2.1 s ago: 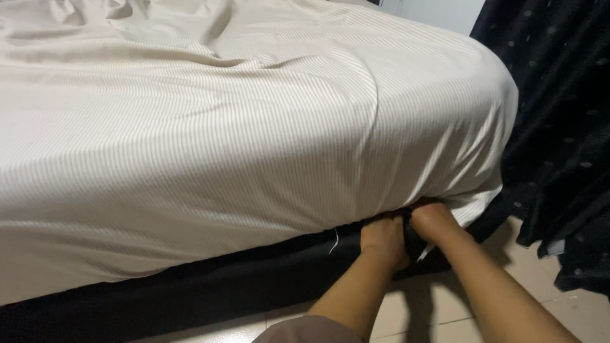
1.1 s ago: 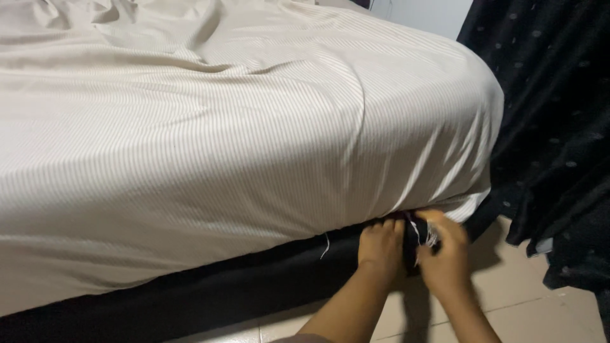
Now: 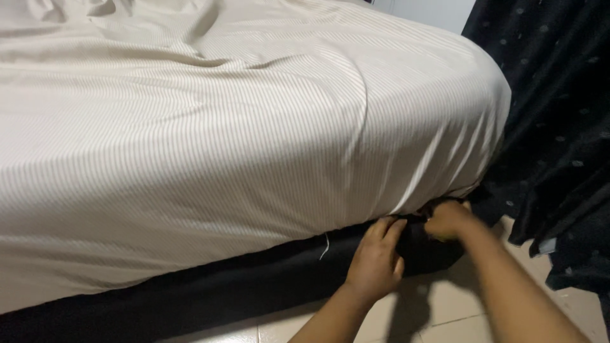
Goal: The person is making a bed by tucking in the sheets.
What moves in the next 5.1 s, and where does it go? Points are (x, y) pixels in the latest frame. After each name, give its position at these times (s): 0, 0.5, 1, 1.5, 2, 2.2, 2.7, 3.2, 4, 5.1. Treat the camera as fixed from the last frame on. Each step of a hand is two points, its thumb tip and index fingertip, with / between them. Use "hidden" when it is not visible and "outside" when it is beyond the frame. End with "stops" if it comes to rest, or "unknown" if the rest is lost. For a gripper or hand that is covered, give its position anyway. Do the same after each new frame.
cream striped sheet: (250, 130) (251, 129) (247, 130) (254, 129) (264, 123) (269, 122) (259, 133) (209, 133) (83, 71) (112, 58)
left hand: (398, 258)/(402, 220) (400, 268)/(405, 228) (402, 267)/(403, 227) (414, 258)/(413, 217) (445, 238)/(427, 214) (452, 234)/(432, 199) (443, 263)/(431, 214) (330, 326)/(336, 291) (75, 93)/(79, 77) (104, 39)/(97, 32)
right hand: (429, 227)/(429, 214) (444, 225)/(448, 205) (441, 202)/(471, 189) (448, 181)/(455, 176) (450, 206)/(476, 187) (454, 216)/(470, 195) (438, 208)/(457, 202) (377, 249)/(391, 228) (190, 86)/(205, 55) (167, 45)/(189, 29)

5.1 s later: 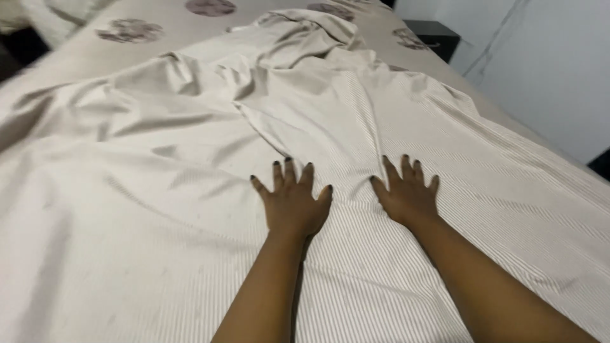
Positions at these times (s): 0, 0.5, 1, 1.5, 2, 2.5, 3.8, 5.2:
cream striped sheet: (295, 176) (294, 171) (306, 161) (286, 139) (281, 116) (267, 113) (290, 131) (290, 131)
left hand: (330, 188)/(306, 163) (331, 171)/(311, 150) (338, 157)/(321, 138) (323, 130)/(313, 114) (318, 119)/(307, 95) (309, 118)/(297, 93) outside unknown
right hand: (371, 180)/(388, 156) (362, 154)/(369, 135) (341, 149)/(343, 131) (335, 131)/(339, 111) (331, 118)/(334, 96) (321, 115)/(324, 90) outside/(546, 2) unknown

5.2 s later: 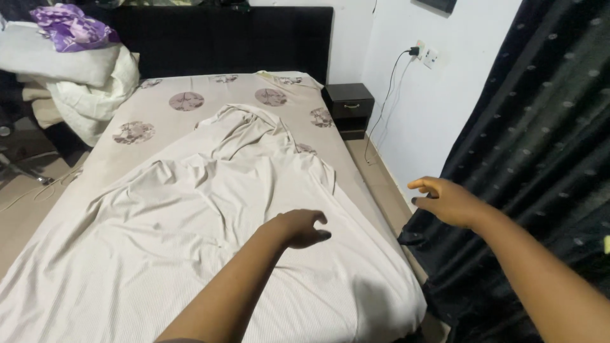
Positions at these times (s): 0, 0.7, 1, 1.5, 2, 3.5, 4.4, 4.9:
left hand: (327, 237)/(321, 222) (325, 197)/(321, 186) (356, 186)/(347, 177) (399, 196)/(385, 188) (397, 204)/(384, 194) (414, 167)/(400, 161) (400, 123)/(388, 120) (393, 102)/(383, 100)
right hand: (417, 203)/(411, 187) (388, 170)/(382, 158) (411, 162)/(401, 151) (432, 157)/(416, 147) (428, 162)/(415, 152) (415, 144)/(401, 138) (396, 114)/(383, 111) (388, 100)/(378, 98)

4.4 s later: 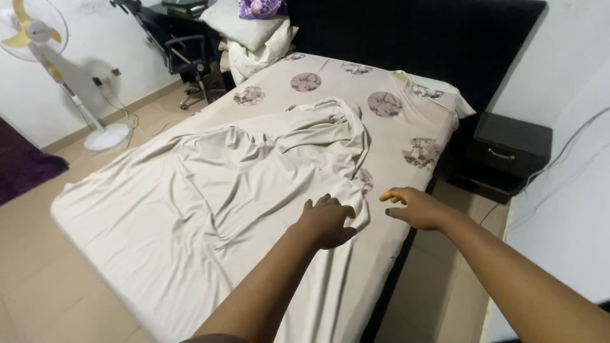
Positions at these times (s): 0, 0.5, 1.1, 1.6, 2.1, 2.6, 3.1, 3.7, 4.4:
sheet with purple floral circles: (353, 93) (353, 93) (353, 93) (353, 93) (353, 93) (353, 93) (353, 93) (353, 93) (378, 132)
left hand: (353, 235)/(351, 218) (405, 196)/(400, 183) (413, 168)/(408, 159) (400, 140)/(394, 134) (404, 147)/(398, 140) (404, 175)/(396, 164) (400, 167)/(385, 156) (398, 151)/(392, 143) (395, 147)/(390, 138)
right hand: (388, 215)/(382, 200) (427, 186)/(420, 175) (447, 167)/(438, 159) (435, 140)/(427, 136) (434, 144)/(427, 141) (430, 160)/(423, 153) (399, 162)/(397, 150) (405, 142)/(415, 135) (417, 168)/(417, 164)

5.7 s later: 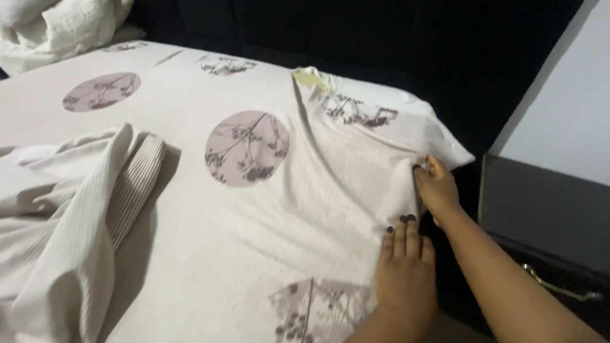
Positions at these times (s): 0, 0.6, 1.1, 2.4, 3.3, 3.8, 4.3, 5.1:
sheet with purple floral circles: (257, 186) (251, 182) (241, 172) (244, 165) (252, 166) (252, 162) (261, 160) (265, 185)
left hand: (431, 265)/(422, 233) (430, 195)/(419, 160) (436, 160)/(417, 125) (412, 145)/(408, 126) (418, 149)/(410, 123) (417, 147)/(410, 120) (425, 146)/(418, 117) (414, 155)/(406, 132)
right hand: (417, 167)/(428, 153) (441, 144)/(440, 142) (440, 132)/(443, 129) (422, 118)/(422, 112) (416, 136)/(412, 117) (414, 133)/(414, 112) (416, 134)/(422, 108) (404, 154)/(410, 120)

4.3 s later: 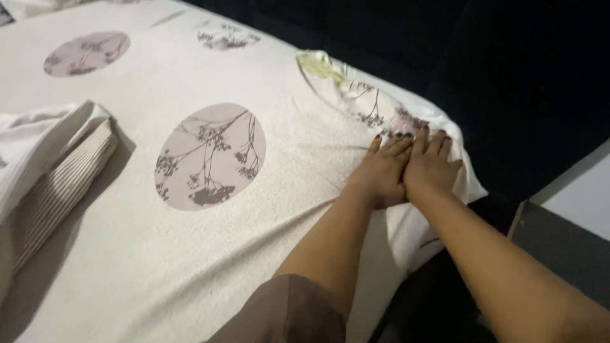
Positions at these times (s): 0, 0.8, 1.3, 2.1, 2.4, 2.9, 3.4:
sheet with purple floral circles: (224, 157) (232, 175) (236, 174) (228, 164) (230, 163) (243, 164) (261, 156)
left hand: (413, 186)/(414, 143) (398, 193)/(395, 158) (394, 194)/(391, 157) (387, 190)/(386, 156) (391, 190)/(387, 155) (406, 172)/(409, 154) (432, 131)/(429, 103)
right hand: (412, 160)/(426, 126) (392, 182)/(409, 138) (389, 181)/(406, 142) (384, 183)/(400, 141) (386, 174)/(403, 136) (412, 172)/(415, 137) (456, 189)/(458, 174)

